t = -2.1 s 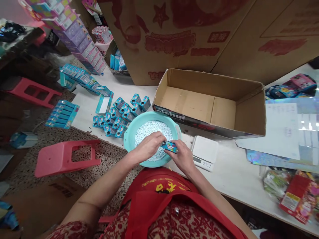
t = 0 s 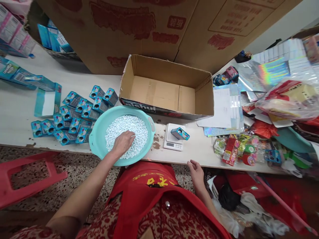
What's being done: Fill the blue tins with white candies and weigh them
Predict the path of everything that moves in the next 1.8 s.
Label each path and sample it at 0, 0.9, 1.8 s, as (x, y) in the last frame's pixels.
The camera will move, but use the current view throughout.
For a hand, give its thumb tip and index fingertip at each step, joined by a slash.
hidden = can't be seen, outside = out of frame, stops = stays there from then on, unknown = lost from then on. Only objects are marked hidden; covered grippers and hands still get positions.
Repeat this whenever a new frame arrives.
blue candy tin: (180, 134) (174, 131) (152, 135)
left hand: (134, 136)/(135, 135) (176, 136)/(174, 130) (145, 137)/(142, 134)
right hand: (188, 161)/(189, 160) (179, 136)/(180, 130) (150, 142)/(151, 135)

